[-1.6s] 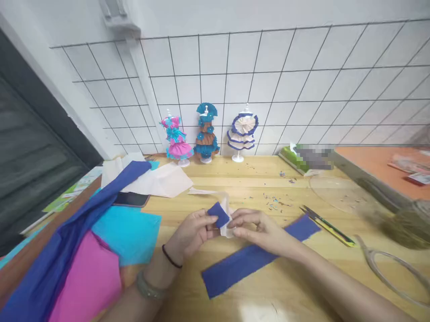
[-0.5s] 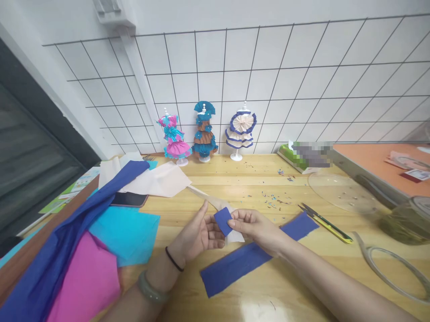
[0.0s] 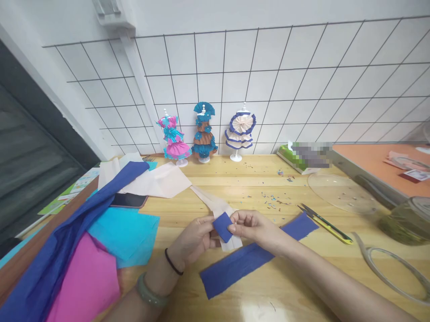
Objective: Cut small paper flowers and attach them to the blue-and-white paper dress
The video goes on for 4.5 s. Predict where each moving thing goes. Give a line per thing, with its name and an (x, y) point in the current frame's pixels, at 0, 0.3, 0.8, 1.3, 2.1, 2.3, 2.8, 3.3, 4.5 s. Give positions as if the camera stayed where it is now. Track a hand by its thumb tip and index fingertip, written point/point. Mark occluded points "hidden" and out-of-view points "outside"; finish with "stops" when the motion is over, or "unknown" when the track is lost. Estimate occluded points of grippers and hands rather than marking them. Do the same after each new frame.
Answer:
small folded blue paper square with cream layer: (224, 226) (232, 223) (228, 245) (228, 249) (228, 242) (225, 231) (227, 232) (227, 232) (226, 219)
left hand: (225, 221)/(232, 225) (222, 220)/(225, 220) (231, 227)/(232, 237) (230, 226)/(228, 239) (234, 238)/(238, 227) (228, 228)/(230, 216) (231, 230)/(233, 216) (228, 225)/(231, 218) (222, 224)/(228, 215)
right hand: (230, 228)/(232, 231) (238, 225)/(240, 226) (232, 243)/(236, 245) (234, 248)/(237, 251) (233, 237)/(234, 232) (234, 223)/(236, 216) (228, 226)/(231, 226) (229, 227)/(231, 225) (234, 225)/(230, 219)

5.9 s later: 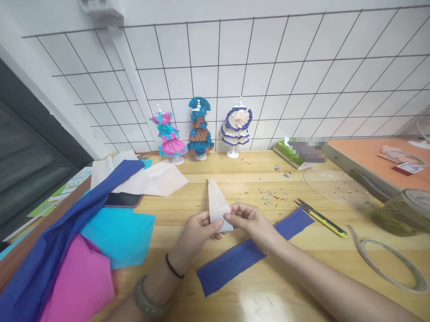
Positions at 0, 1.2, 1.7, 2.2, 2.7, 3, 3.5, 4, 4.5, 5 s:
small folded blue paper square with cream layer: (222, 224) (215, 223) (217, 223) (212, 221) (215, 225) (215, 226) (215, 227) (216, 229) stops
yellow and black thread snips: (320, 217) (318, 213) (278, 237) (247, 226) (238, 226) (236, 226) (236, 226) (235, 227) (234, 227) (231, 225)
left hand: (224, 221)/(227, 217) (220, 219)/(221, 220) (220, 219)/(222, 216) (216, 218)/(219, 209) (220, 223)/(223, 212) (220, 223)/(225, 211) (221, 224)/(226, 210) stops
right hand: (227, 215)/(228, 217) (323, 216)/(311, 210) (263, 224)/(256, 230) (243, 222)/(233, 226) (235, 216)/(231, 233) (234, 216)/(231, 233) (233, 217)/(233, 235) (231, 217)/(246, 237) (230, 216)/(246, 234) (228, 218)/(243, 234)

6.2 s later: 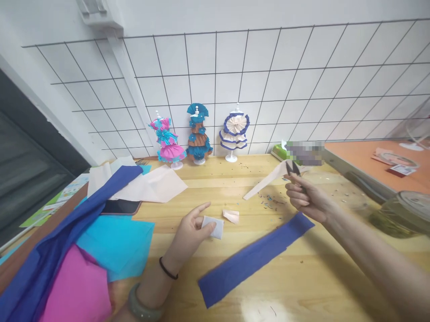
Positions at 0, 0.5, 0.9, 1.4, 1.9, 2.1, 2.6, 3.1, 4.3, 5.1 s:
small folded blue paper square with cream layer: (213, 227) (213, 227) (213, 227) (219, 230) (225, 225) (224, 222) (229, 227) (226, 224) (212, 220) (221, 227)
cream paper strip: (269, 179) (257, 198) (270, 179) (273, 182) stops
yellow and black thread snips: (296, 179) (306, 155) (281, 176) (238, 217) (243, 214) (244, 212) (239, 205) (244, 208) (234, 211) (242, 214)
left hand: (217, 223)/(209, 204) (217, 222)/(210, 204) (217, 223)/(210, 204) (222, 227)/(213, 203) (223, 227)/(221, 214) (218, 225)/(223, 225) (217, 238)/(227, 234) (211, 214)/(218, 211) (220, 223)/(220, 229) (226, 229)/(228, 223)
right hand: (286, 179)/(286, 191) (294, 164)/(298, 167) (278, 182)/(278, 179) (226, 230)/(224, 229) (230, 223)/(233, 229) (231, 219)/(228, 219) (233, 212)/(226, 213) (232, 217)/(229, 203) (232, 214)/(227, 220) (228, 220)/(234, 229)

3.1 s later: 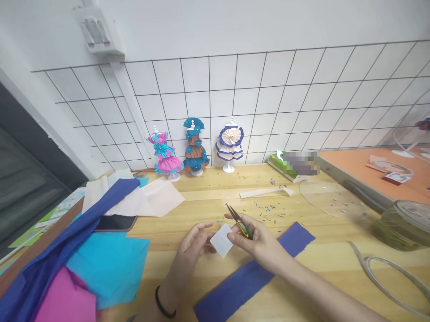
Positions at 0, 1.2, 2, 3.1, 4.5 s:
small folded blue paper square with cream layer: (222, 241) (208, 236) (217, 244) (204, 236) (205, 237)
yellow and black thread snips: (241, 223) (230, 226) (238, 230) (222, 234) (223, 236)
left hand: (207, 229)/(214, 226) (216, 239)/(216, 246) (222, 246)/(224, 239) (207, 232)/(211, 229) (211, 235)/(213, 234)
right hand: (228, 233)/(225, 217) (228, 230)/(223, 236) (223, 237)/(230, 246) (226, 235)/(230, 252) (227, 234)/(233, 256)

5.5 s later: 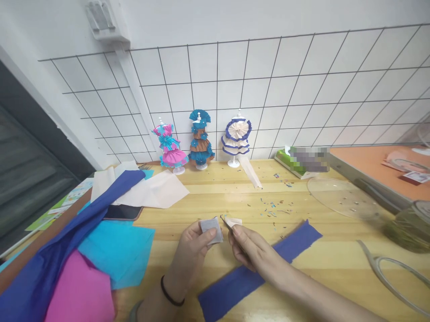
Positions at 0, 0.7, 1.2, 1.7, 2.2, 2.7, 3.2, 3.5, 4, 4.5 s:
yellow and black thread snips: (232, 233) (228, 239) (227, 238) (227, 237) (228, 237) (228, 237) (228, 237) (228, 236) (228, 237) (228, 240)
left hand: (217, 230)/(220, 225) (220, 235)/(221, 233) (221, 235)/(222, 232) (221, 234)/(222, 232) (221, 235)/(221, 233) (220, 233)/(222, 230) (221, 234)/(218, 232) (220, 234)/(217, 231) (219, 235)/(216, 233) (218, 238)/(215, 235)
right hand: (235, 228)/(240, 254) (229, 238)/(236, 258) (229, 237)/(239, 257) (230, 237)/(239, 257) (230, 236)/(241, 256) (230, 236)/(241, 256) (229, 235)/(240, 255) (230, 236)/(242, 256) stops

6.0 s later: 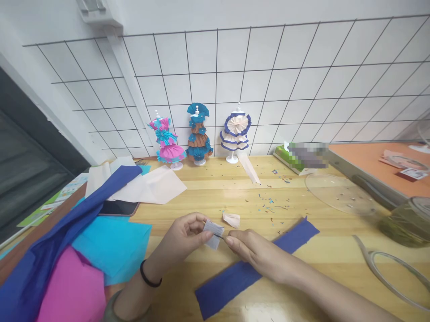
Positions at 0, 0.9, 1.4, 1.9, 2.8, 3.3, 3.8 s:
left hand: (213, 232)/(212, 228) (215, 235)/(214, 229) (218, 236)/(216, 222) (219, 235)/(216, 219) (218, 230)/(213, 214) (218, 229)/(213, 217) (218, 230)/(214, 218)
right hand: (227, 238)/(241, 255) (228, 235)/(241, 252) (227, 234)/(241, 254) (227, 232)/(240, 255) (228, 229)/(238, 251) stops

